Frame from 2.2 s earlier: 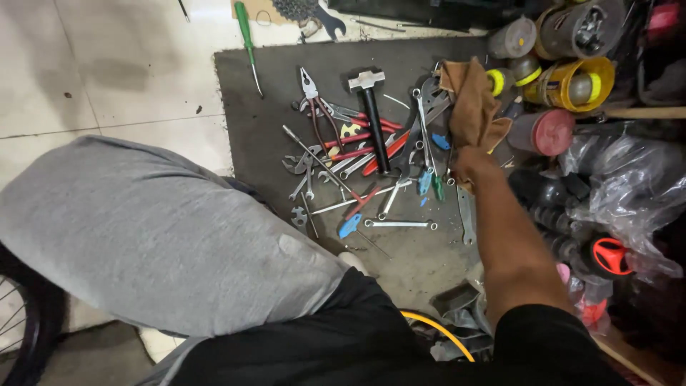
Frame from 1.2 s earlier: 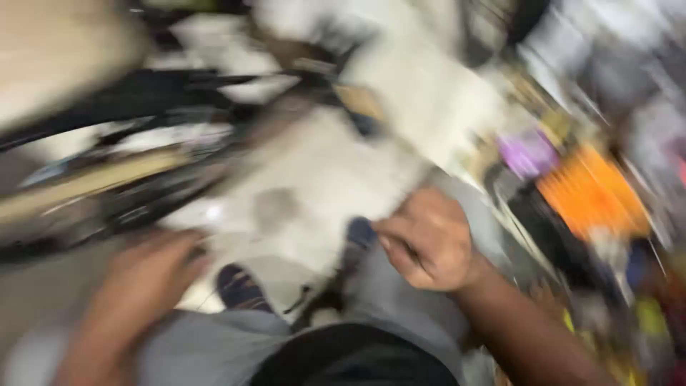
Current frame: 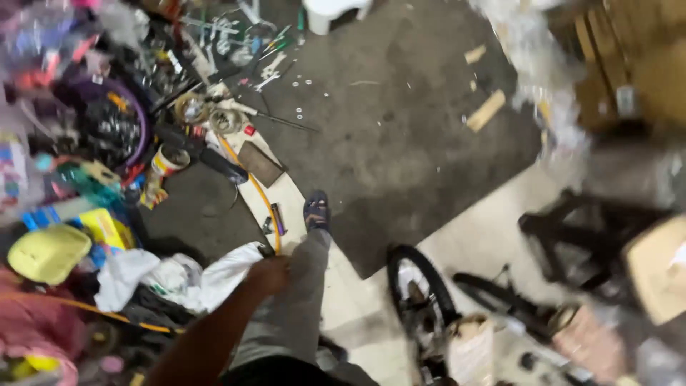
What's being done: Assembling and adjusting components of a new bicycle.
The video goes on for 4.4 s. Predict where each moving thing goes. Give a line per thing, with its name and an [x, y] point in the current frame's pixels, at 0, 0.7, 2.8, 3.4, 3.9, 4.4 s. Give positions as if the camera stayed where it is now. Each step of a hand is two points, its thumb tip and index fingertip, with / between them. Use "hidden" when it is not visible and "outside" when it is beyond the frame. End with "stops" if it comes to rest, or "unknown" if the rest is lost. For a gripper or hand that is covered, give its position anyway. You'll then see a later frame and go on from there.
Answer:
long red-handled screwdriver: hidden hidden hidden [209, 38] [241, 72] [267, 90]
right hand: [417, 343]/[419, 339] [341, 72]/[345, 72] [260, 45]/[260, 40] [215, 41]/[216, 38] [266, 43]/[266, 45] [287, 44]/[278, 54]

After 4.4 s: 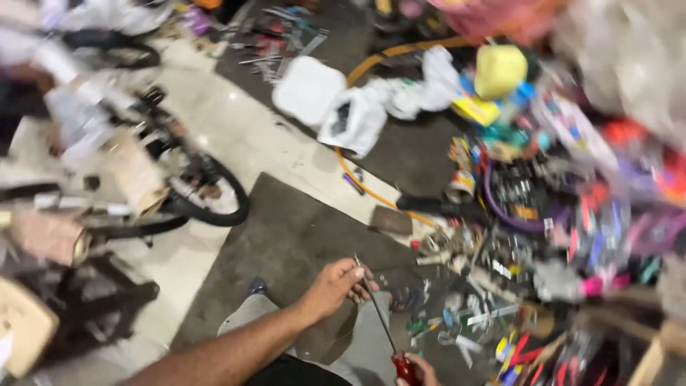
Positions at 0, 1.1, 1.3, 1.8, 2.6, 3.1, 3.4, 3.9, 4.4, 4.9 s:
long red-handled screwdriver: [386, 327] [189, 181] [195, 174] [237, 145] [252, 105] [145, 23] outside outside outside outside
white bicycle with black handlebar: [91, 107] [85, 96] [87, 89] [131, 71] [102, 44] [24, 0] [5, 12] [2, 21] outside outside
left hand: [359, 270]/[367, 278] [100, 358]/[105, 356] [75, 297]/[84, 296] [44, 92]/[49, 99] outside outside outside outside outside outside
right hand: [402, 366]/[407, 353] [173, 193]/[175, 193] [181, 186]/[180, 184] [225, 161]/[226, 160] [242, 116]/[247, 113] [137, 39]/[151, 31] outside outside outside outside

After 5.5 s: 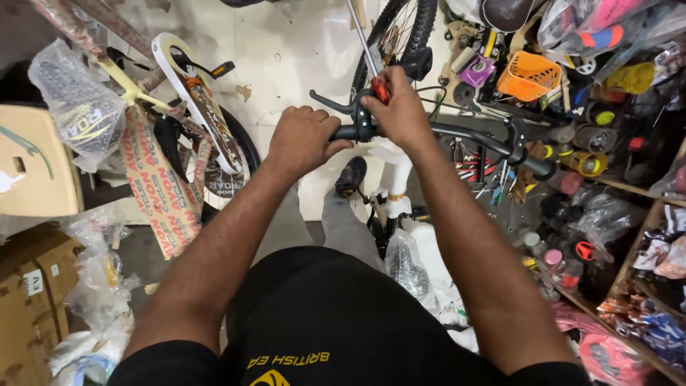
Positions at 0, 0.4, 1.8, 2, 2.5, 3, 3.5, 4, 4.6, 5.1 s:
long red-handled screwdriver: [367, 54] [359, 49] [471, 179] [452, 164] [443, 159] [413, 205] [371, 182] [354, 157] [324, 181] [318, 208]
white bicycle with black handlebar: [398, 197] [389, 198] [396, 205] [390, 204] [380, 203] [392, 202] [399, 172] [402, 163] [391, 166] [386, 170]
left hand: [349, 148]/[330, 134] [348, 148]/[328, 134] [384, 146]/[381, 84] [385, 144]/[381, 81] [387, 145]/[383, 82] [376, 153]/[362, 99] [354, 137]/[356, 131] [338, 147]/[339, 141] [320, 164]/[328, 155] [322, 177]/[332, 166]
right hand: [364, 100]/[382, 78] [364, 102]/[377, 83] [515, 209]/[549, 196] [492, 186]/[519, 172] [476, 176]/[516, 165] [420, 241]/[444, 234] [348, 239]/[368, 228] [324, 220]/[350, 198] [298, 247]/[329, 202] [292, 254]/[329, 239]

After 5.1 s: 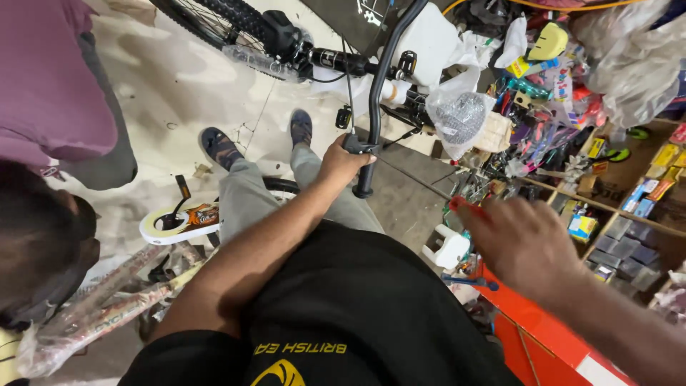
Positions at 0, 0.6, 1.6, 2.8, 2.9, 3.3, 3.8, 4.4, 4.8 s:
long red-handled screwdriver: [442, 195] [444, 192] [438, 200] [435, 202] [439, 203] [442, 195] [433, 200] [522, 97] outside
white bicycle with black handlebar: [392, 92] [393, 89] [405, 81] [397, 88] [398, 87] [398, 88] [395, 95] [412, 88] [437, 86]
left hand: [374, 155]/[364, 140] [376, 157]/[365, 143] [362, 157]/[354, 141] [370, 160]/[360, 147] [371, 160]/[361, 147] [371, 160]/[361, 148] [367, 162]/[357, 149] [356, 150]/[350, 138] [359, 158]/[344, 143]
right hand: [475, 233]/[474, 200] [477, 233]/[458, 195] [460, 232]/[464, 205] [462, 239]/[448, 210] [458, 231]/[456, 208] [472, 240]/[460, 203] [457, 231]/[448, 204] [514, 139]/[522, 120] outside

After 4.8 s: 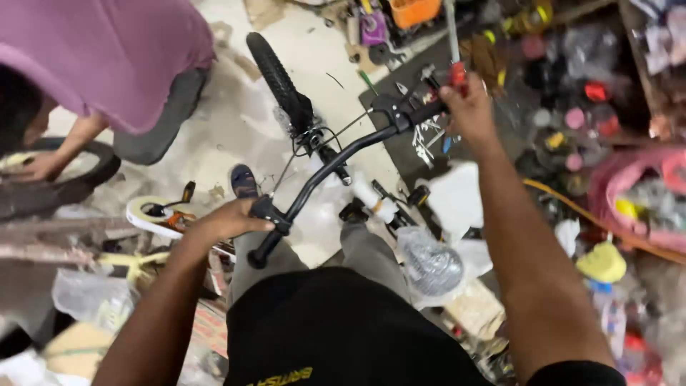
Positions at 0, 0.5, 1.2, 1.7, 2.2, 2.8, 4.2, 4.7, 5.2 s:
long red-handled screwdriver: [454, 54] [427, 51] [427, 55] [442, 54] [506, 152] [487, 135] [472, 128] [472, 132] [471, 124]
white bicycle with black handlebar: [375, 204] [388, 206] [379, 214] [376, 215] [374, 211] [369, 200] [352, 182] [348, 183] [359, 184]
left hand: [274, 226]/[277, 209] [402, 139]/[363, 92] [405, 145]/[378, 102] [414, 137]/[376, 85] [417, 138]/[390, 91] [420, 134]/[393, 93] [416, 132]/[392, 91] stops
right hand: [443, 94]/[451, 87] [421, 87]/[428, 84] [428, 97]/[427, 87] [450, 98]/[450, 84] [558, 174]/[539, 146] [560, 166]/[510, 138] [530, 161]/[514, 116] [507, 152]/[520, 111] [500, 141]/[518, 114]

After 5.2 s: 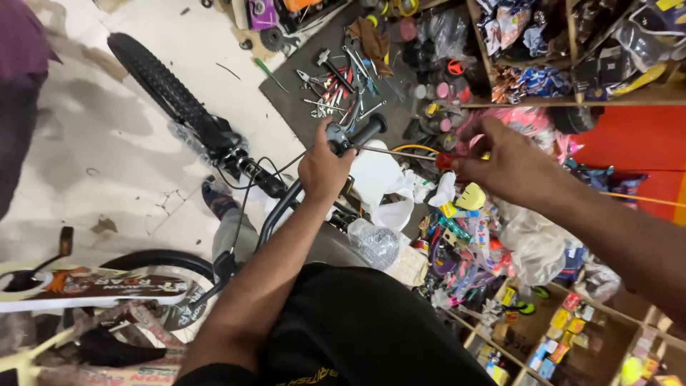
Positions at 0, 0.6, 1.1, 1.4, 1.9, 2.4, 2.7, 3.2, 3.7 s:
long red-handled screwdriver: [427, 158] [421, 164] [425, 162] [418, 170] [419, 155] [422, 154] [425, 154] [424, 152] [443, 140]
white bicycle with black handlebar: [316, 209] [306, 211] [305, 210] [301, 209] [300, 209] [298, 209] [300, 208] [302, 205] [307, 213]
left hand: [357, 154]/[329, 118] [356, 153]/[321, 127] [359, 152]/[323, 122] [359, 154]/[325, 119] [358, 151]/[325, 119] [356, 149]/[321, 116] [358, 150]/[322, 114] [357, 147]/[322, 114] [355, 162]/[318, 127]
right hand: [455, 174]/[460, 147] [485, 194]/[436, 172] [470, 189]/[452, 155] [456, 189]/[448, 159] [478, 187]/[435, 158] [497, 202]/[437, 159] [493, 182]/[439, 155] [464, 176]/[445, 150] [477, 173]/[477, 145]

